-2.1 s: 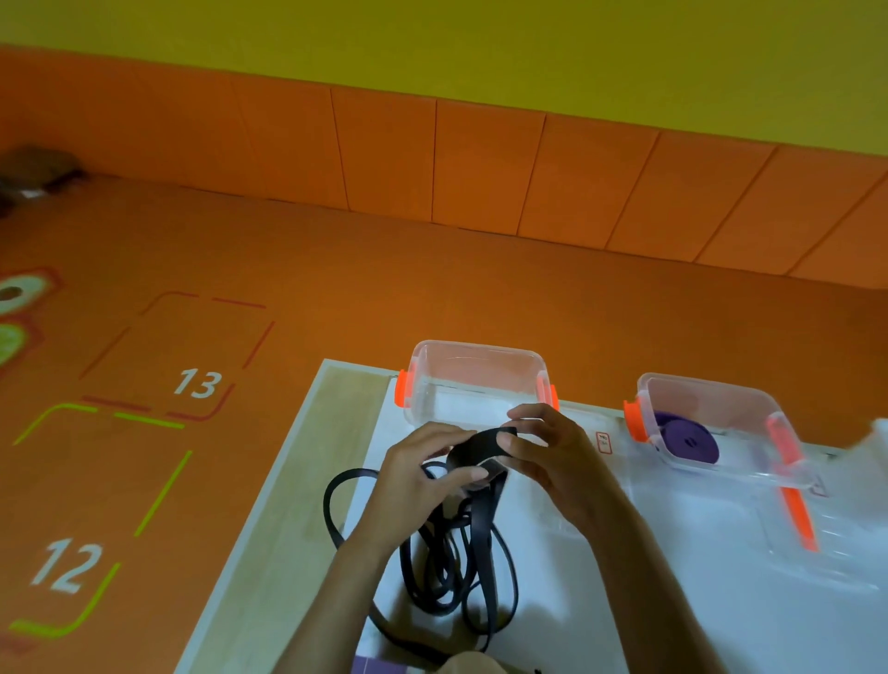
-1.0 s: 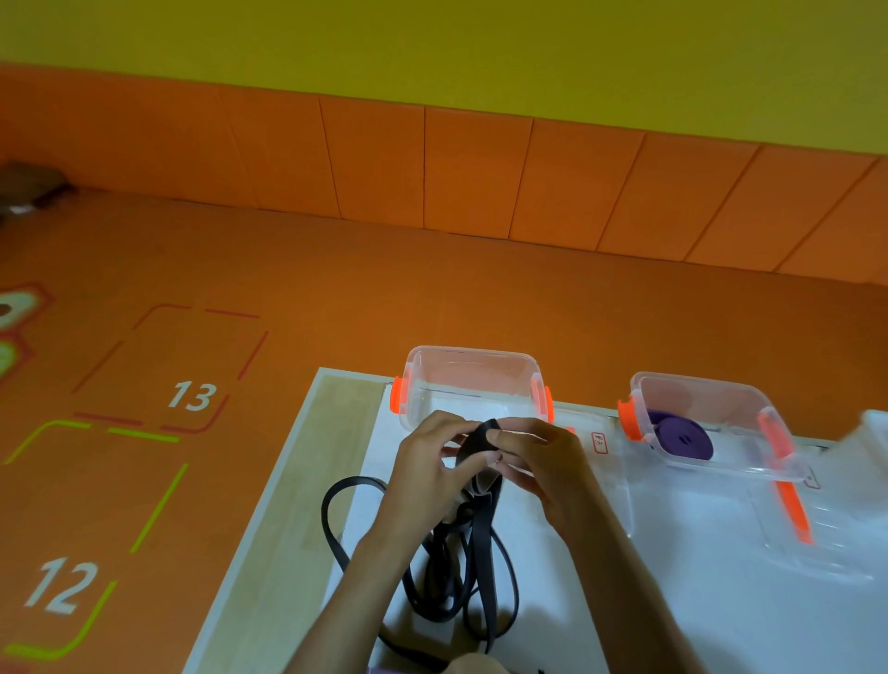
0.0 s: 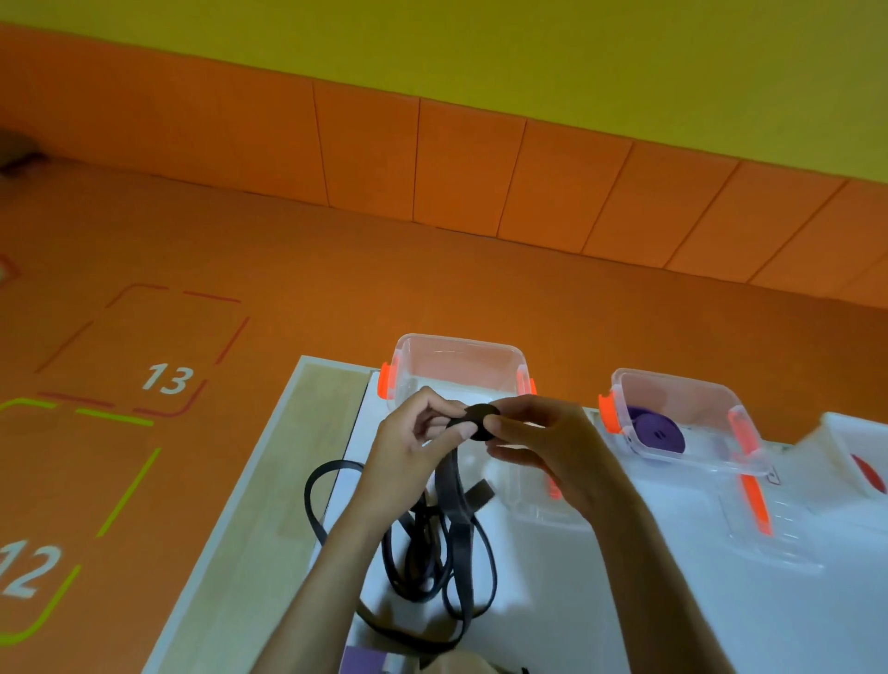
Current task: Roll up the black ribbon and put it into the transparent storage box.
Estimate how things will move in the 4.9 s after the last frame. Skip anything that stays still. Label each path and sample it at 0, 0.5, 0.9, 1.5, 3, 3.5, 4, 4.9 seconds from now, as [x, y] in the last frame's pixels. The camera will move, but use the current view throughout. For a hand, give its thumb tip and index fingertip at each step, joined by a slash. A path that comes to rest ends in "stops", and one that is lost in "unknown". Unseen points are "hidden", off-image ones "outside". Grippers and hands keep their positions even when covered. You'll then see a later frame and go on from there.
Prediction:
wide black ribbon: [451, 479] [437, 472] [446, 473] [491, 454] [496, 404] [500, 406] [505, 399] [495, 403]
left hand: [469, 426]/[461, 422] [445, 413]/[448, 387] [473, 417]/[470, 404] [513, 398]/[524, 380] [502, 412]/[510, 373] [511, 417]/[510, 391] [507, 424]/[502, 387] [504, 415]/[500, 380]
right hand: [487, 419]/[484, 411] [467, 421]/[465, 415] [491, 423]/[494, 396] [516, 424]/[526, 388] [511, 416]/[516, 392] [514, 428]/[513, 387] [520, 412]/[520, 388] [502, 432]/[502, 409]

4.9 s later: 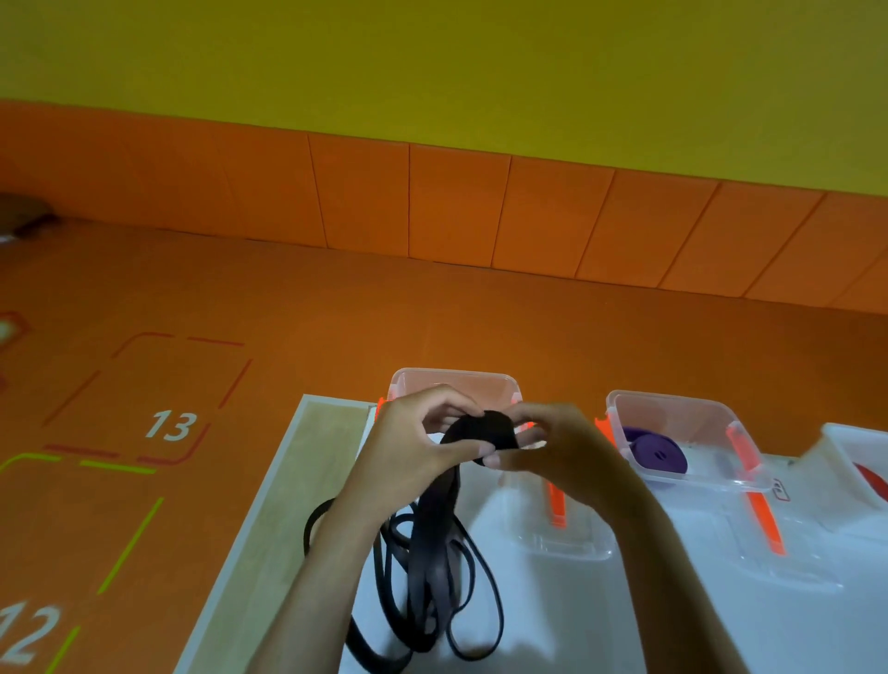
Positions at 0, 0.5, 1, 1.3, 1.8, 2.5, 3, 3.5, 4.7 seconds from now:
wide black ribbon: [479, 434] [479, 417] [479, 407] [464, 422] [464, 405] [495, 401] [491, 413] [493, 392] [484, 399]
left hand: [488, 445]/[481, 411] [476, 423]/[456, 403] [466, 413]/[462, 389] [466, 415]/[460, 386] [464, 408]/[456, 356] [485, 414]/[482, 369] [483, 430]/[475, 389] [484, 398]/[475, 360] [478, 418]/[472, 371]
right hand: [488, 462]/[486, 438] [484, 432]/[485, 399] [486, 404]/[485, 391] [468, 442]/[473, 418] [473, 415]/[476, 394] [496, 417]/[496, 391] [496, 435]/[505, 413] [498, 389]/[496, 384] [489, 414]/[495, 389]

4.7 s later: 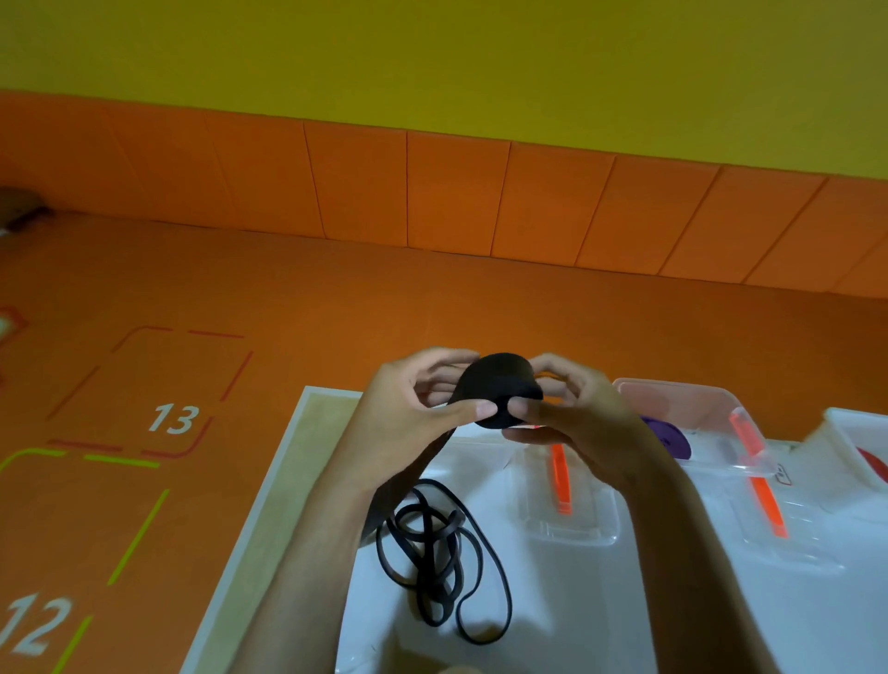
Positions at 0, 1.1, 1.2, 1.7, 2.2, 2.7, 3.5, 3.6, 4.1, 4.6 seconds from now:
wide black ribbon: [497, 389] [491, 404] [490, 406] [493, 405] [492, 415] [488, 413] [484, 409] [482, 418] [486, 427] [497, 404]
left hand: [491, 408]/[485, 361] [479, 410]/[480, 372] [480, 410]/[486, 370] [485, 409]/[484, 365] [483, 419]/[481, 385] [474, 416]/[470, 378] [467, 419]/[462, 383] [465, 423]/[463, 388] [477, 426]/[475, 390] [472, 411]/[473, 386]
right hand: [502, 404]/[507, 379] [502, 435]/[500, 406] [505, 425]/[505, 394] [508, 419]/[507, 386] [513, 428]/[510, 394] [499, 430]/[506, 414] [486, 437]/[492, 414] [487, 443]/[495, 420] [489, 438]/[492, 415] [509, 408]/[494, 386]

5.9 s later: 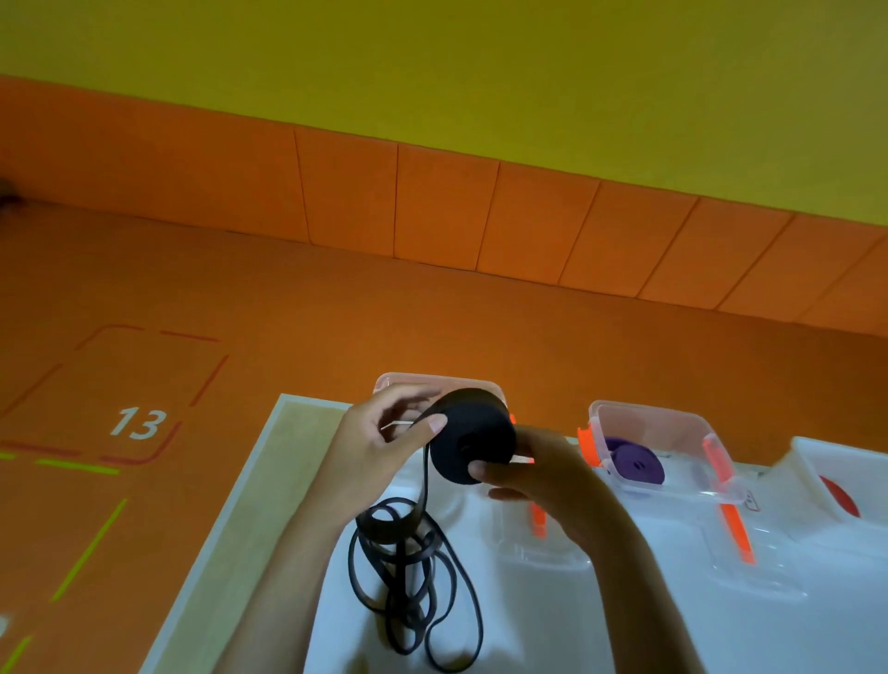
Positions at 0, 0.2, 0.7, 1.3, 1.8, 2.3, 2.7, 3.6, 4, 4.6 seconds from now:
wide black ribbon: [470, 435] [472, 438] [471, 443] [475, 453] [479, 439] [460, 466] [483, 471] [480, 429] [458, 408] [438, 439]
left hand: [440, 416]/[443, 387] [442, 415]/[435, 405] [446, 446]/[443, 420] [454, 446]/[437, 425] [445, 426]/[430, 412] [442, 436]/[427, 423] [452, 434]/[448, 436] [456, 435]/[443, 407] [443, 401]/[432, 387] [426, 437]/[419, 426]
right hand: [468, 461]/[472, 435] [488, 427]/[478, 431] [499, 425]/[492, 400] [505, 454]/[513, 408] [511, 442]/[519, 398] [485, 479]/[508, 463] [511, 473]/[529, 452] [496, 436]/[504, 418] [482, 414]/[480, 403] [450, 439]/[453, 441]

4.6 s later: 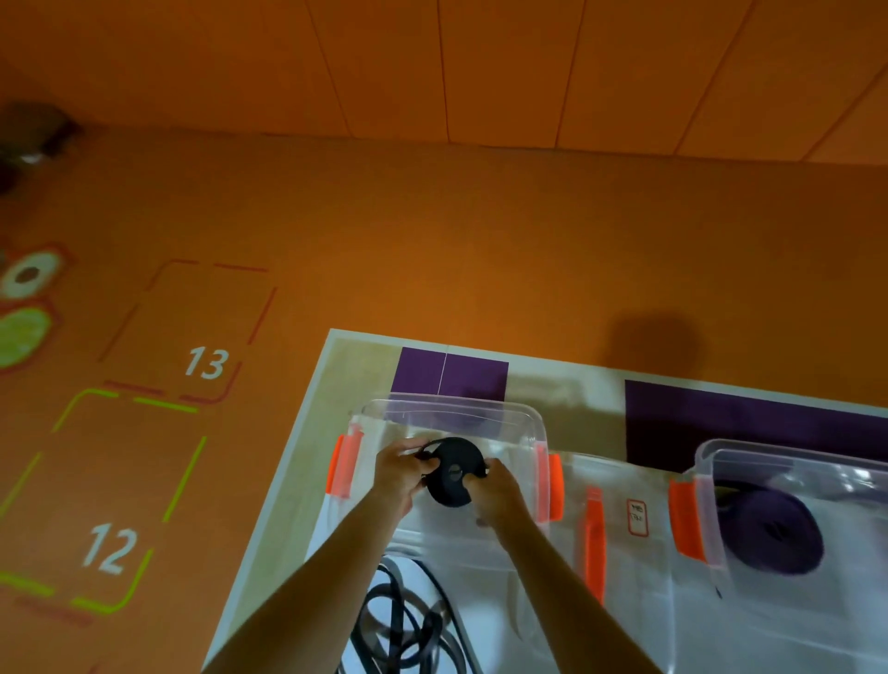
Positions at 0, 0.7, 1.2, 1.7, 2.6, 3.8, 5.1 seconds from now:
narrow black ribbon: [405, 623] [405, 623] [405, 623] [417, 645] outside outside outside
left hand: [436, 470]/[431, 447] [414, 477]/[415, 461] [295, 671]/[318, 634] outside outside outside outside
right hand: [468, 477]/[476, 471] [465, 495]/[471, 463] outside/[439, 663] outside outside outside outside

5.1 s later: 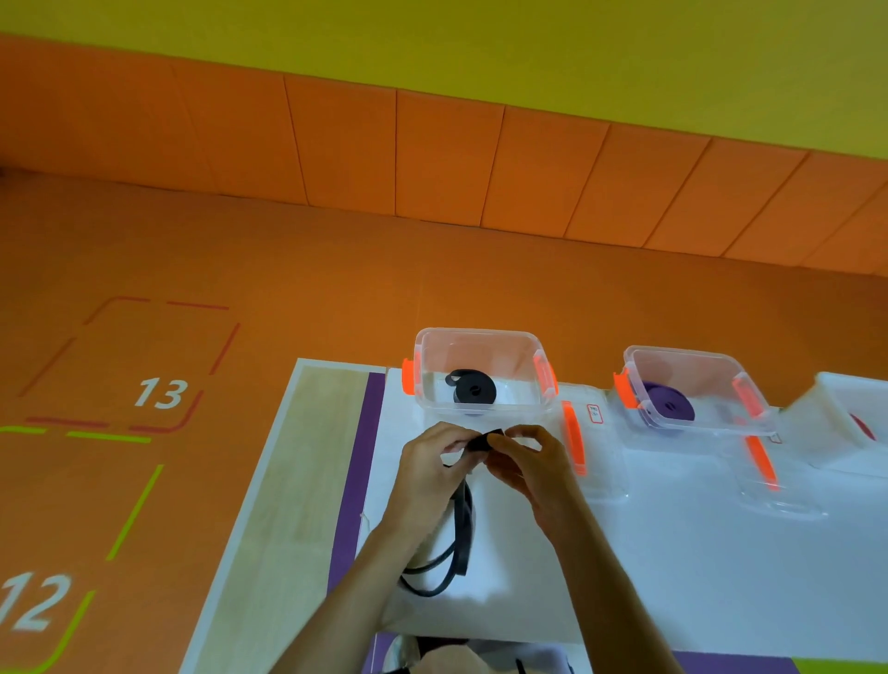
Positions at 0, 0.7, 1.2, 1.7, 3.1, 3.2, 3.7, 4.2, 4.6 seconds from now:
narrow black ribbon: [462, 500] [450, 485] [454, 479] [453, 471] [468, 425] [480, 417] [472, 426] [494, 423] [497, 425]
left hand: [485, 450]/[488, 432] [476, 428]/[473, 412] [481, 433]/[478, 423] [481, 428]/[481, 410] [476, 409]/[488, 381] [484, 417]/[492, 388] [476, 426]/[474, 407] [495, 429]/[505, 410] [497, 421]/[506, 400]
right hand: [491, 434]/[500, 434] [491, 425]/[478, 430] [498, 434]/[491, 425] [492, 430]/[492, 416] [494, 422]/[498, 412] [493, 424]/[497, 409] [481, 438]/[483, 417] [507, 432]/[508, 416] [503, 435]/[510, 422]

